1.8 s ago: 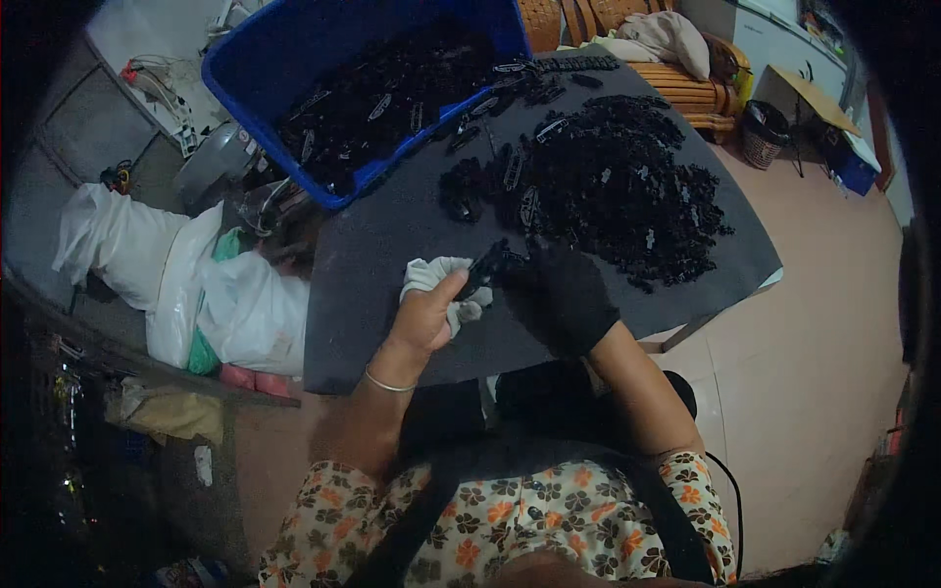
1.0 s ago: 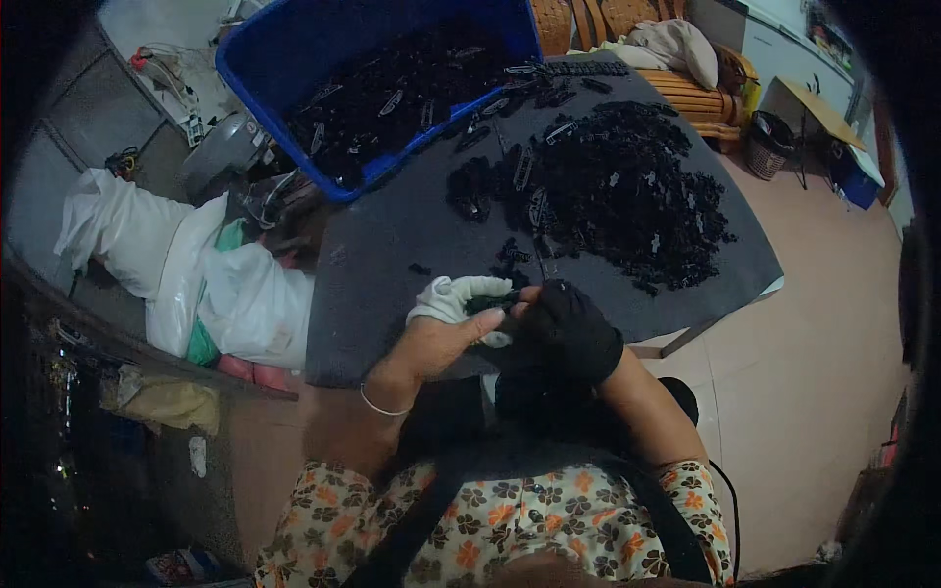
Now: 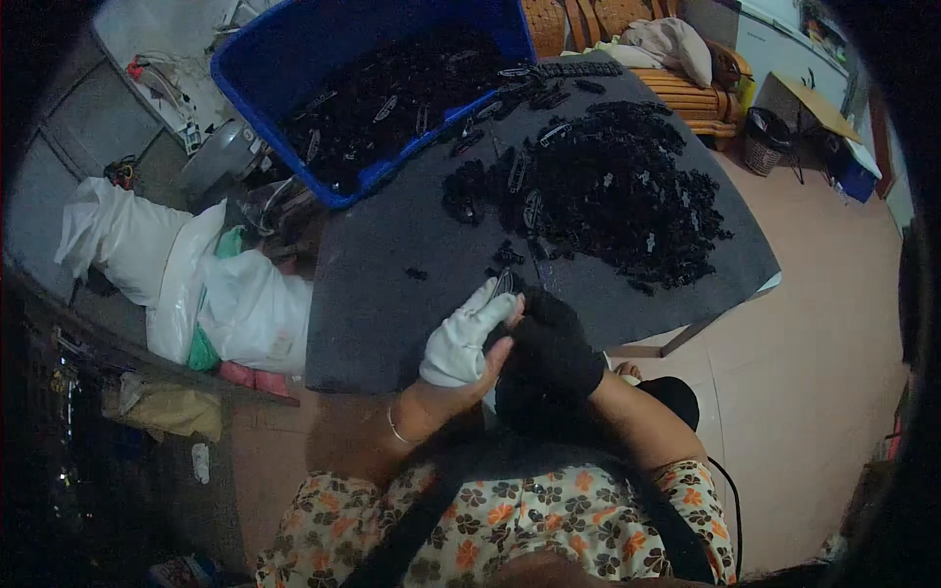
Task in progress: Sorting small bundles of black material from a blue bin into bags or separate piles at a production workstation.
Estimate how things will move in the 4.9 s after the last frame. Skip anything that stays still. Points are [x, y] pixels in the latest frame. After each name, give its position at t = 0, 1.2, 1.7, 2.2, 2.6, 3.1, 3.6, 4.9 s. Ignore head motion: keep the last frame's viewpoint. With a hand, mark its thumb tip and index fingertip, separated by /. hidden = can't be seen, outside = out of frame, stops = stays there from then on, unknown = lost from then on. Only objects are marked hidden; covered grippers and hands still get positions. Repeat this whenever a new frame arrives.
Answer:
black plastic clip: hidden [473, 228] [499, 286] [502, 298] [496, 301] [485, 358] hidden hidden
left hand: [503, 331]/[513, 296] [459, 236]/[467, 222] [500, 295]/[503, 269] [507, 307]/[522, 276] [509, 308]/[513, 281] [486, 359]/[491, 341] [435, 271]/[439, 253] [505, 318]/[509, 291]
right hand: [514, 316]/[511, 315] [521, 303]/[521, 291] [533, 300]/[528, 285] [529, 297]/[516, 288] [524, 302]/[519, 292] [504, 361]/[501, 331] [514, 318]/[513, 301] [538, 329]/[535, 314]

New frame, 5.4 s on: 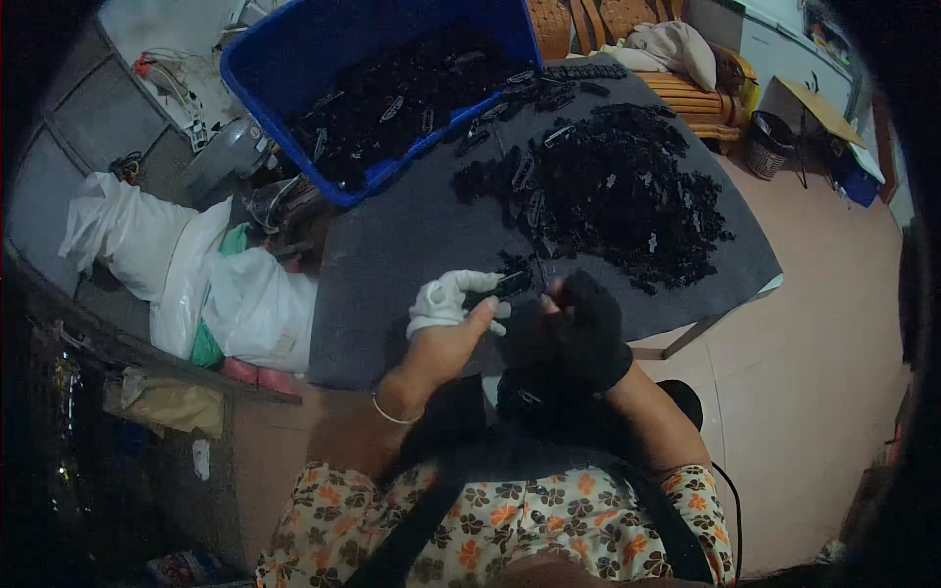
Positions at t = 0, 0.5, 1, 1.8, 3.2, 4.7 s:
black plastic clip: [504, 287] [509, 300] [510, 359] hidden hidden hidden
black plastic clip: hidden hidden hidden [481, 245] [519, 287] hidden
left hand: [498, 309]/[498, 286] [495, 323]/[497, 304] [499, 317]/[505, 289] [481, 250]/[486, 233] [520, 322]/[521, 298] [520, 226]/[526, 209]
right hand: [544, 307]/[545, 298] [522, 313]/[529, 305] [523, 374]/[523, 352] [550, 278]/[550, 255] [527, 306]/[528, 310] [561, 281]/[563, 271]

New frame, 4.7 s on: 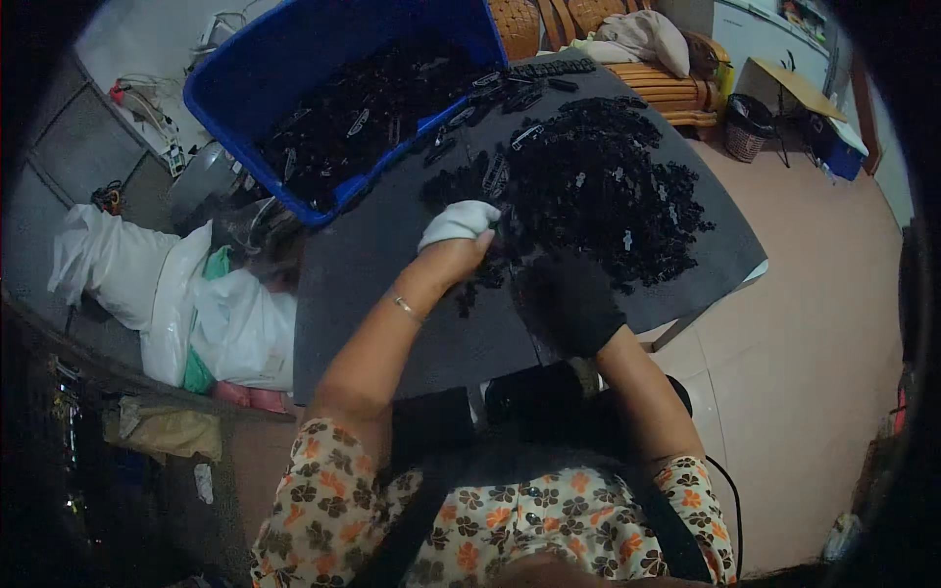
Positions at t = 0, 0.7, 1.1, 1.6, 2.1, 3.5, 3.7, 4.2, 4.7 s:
black plastic clip: [493, 228] [485, 294] [485, 311] [482, 345] hidden hidden hidden hidden hidden
black plastic clip: hidden hidden hidden hidden [504, 224] [480, 301] [481, 306] stops
left hand: [492, 233]/[496, 215] [470, 298]/[474, 270] [490, 324]/[496, 299] [485, 348]/[488, 335] [508, 229]/[502, 210] [483, 315]/[489, 286] [484, 318]/[490, 287] [492, 322]/[493, 289] [484, 320]/[486, 293]
right hand: [535, 286]/[537, 277] [524, 318]/[516, 300] [522, 335]/[514, 314] [501, 349]/[502, 323] [518, 285]/[515, 271] [509, 308]/[509, 292] [513, 301]/[512, 294] [516, 289]/[512, 299] [507, 342]/[499, 318]

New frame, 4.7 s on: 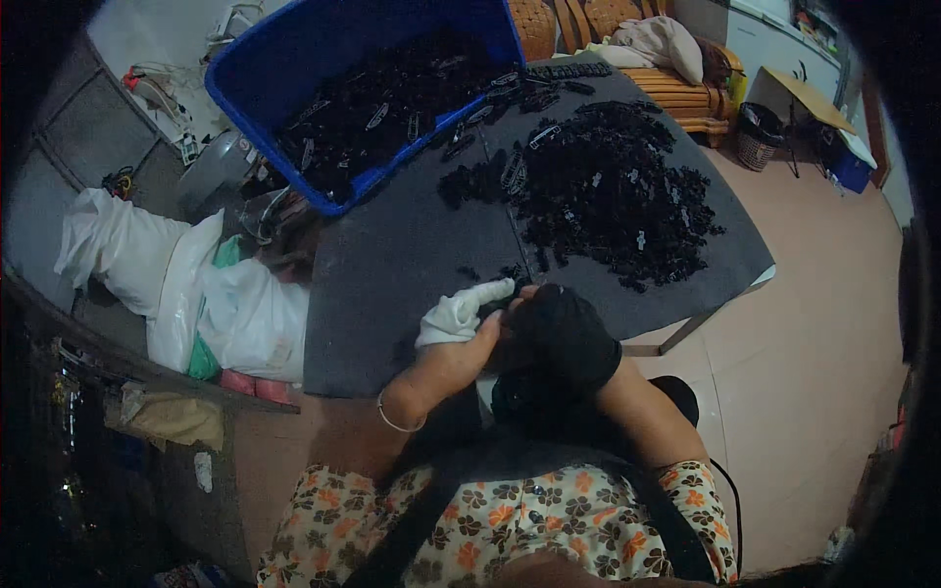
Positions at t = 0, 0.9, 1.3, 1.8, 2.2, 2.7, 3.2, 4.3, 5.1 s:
black plastic clip: [501, 304] [494, 355] hidden hidden hidden hidden hidden hidden hidden
black plastic clip: hidden hidden hidden [481, 226] [504, 277] [499, 294] [493, 344] hidden hidden
black plastic clip: hidden hidden hidden hidden hidden hidden hidden [486, 269] [499, 303]
left hand: [501, 312]/[503, 286] [495, 362]/[503, 337] [496, 196]/[518, 158] [485, 233]/[490, 212] [502, 291]/[517, 262] [507, 302]/[514, 282] [494, 350]/[505, 326] [477, 264]/[489, 249] [498, 318]/[511, 287]
right hand: [523, 335]/[516, 311] [511, 371]/[515, 355] [516, 294]/[516, 269] [518, 308]/[520, 296] [538, 306]/[538, 292] [533, 320]/[530, 302] [517, 354]/[519, 326] [537, 290]/[533, 284] [535, 332]/[526, 317]

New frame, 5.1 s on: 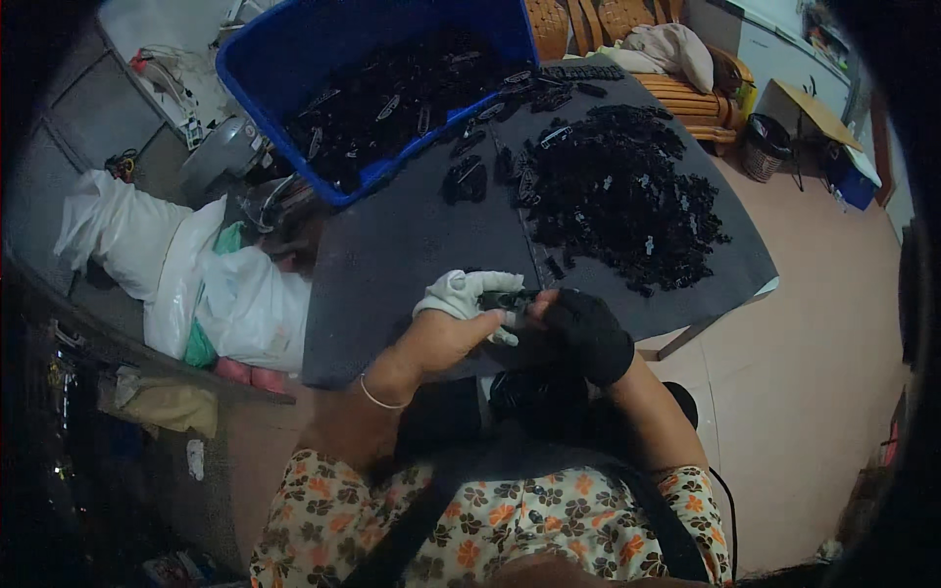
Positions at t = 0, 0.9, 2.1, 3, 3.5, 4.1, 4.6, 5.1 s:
black plastic clip: [504, 300] [511, 340] hidden hidden hidden hidden hidden hidden
black plastic clip: hidden hidden [510, 285] [504, 301] [501, 317] [526, 362] [526, 362] hidden
black plastic clip: hidden hidden [473, 237] [473, 237] [473, 237] [468, 240] [475, 252] [505, 285]
left hand: [503, 315]/[517, 285] [497, 338]/[511, 307] [502, 293]/[514, 272] [509, 307]/[515, 291] [501, 321]/[504, 303] [479, 247]/[480, 223] [472, 247]/[473, 237] [492, 284]/[510, 266]
right hand: [538, 330]/[531, 316] [523, 357]/[521, 336] [536, 317]/[534, 294] [536, 330]/[525, 313] [520, 332]/[521, 307] [537, 320]/[535, 301] [514, 324]/[504, 310] [538, 300]/[533, 286]

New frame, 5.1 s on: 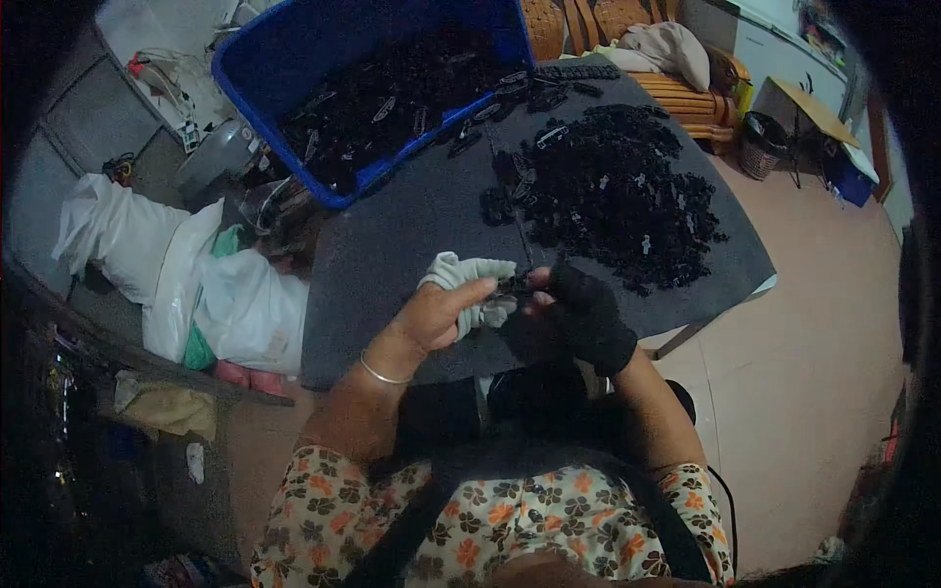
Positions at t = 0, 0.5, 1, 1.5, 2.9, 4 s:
black plastic clip: [503, 287] [502, 307] [500, 318] hidden hidden hidden
black plastic clip: hidden hidden hidden hidden [489, 310] [522, 353]
left hand: [490, 286]/[508, 268] [504, 318]/[517, 286] [498, 327]/[507, 308] [469, 295]/[464, 261] [484, 315]/[489, 289] [516, 355]/[531, 336]
right hand: [536, 302]/[531, 287] [536, 335]/[528, 320] [522, 329]/[522, 304] [524, 372]/[513, 349] [526, 333]/[522, 316] [530, 358]/[534, 329]

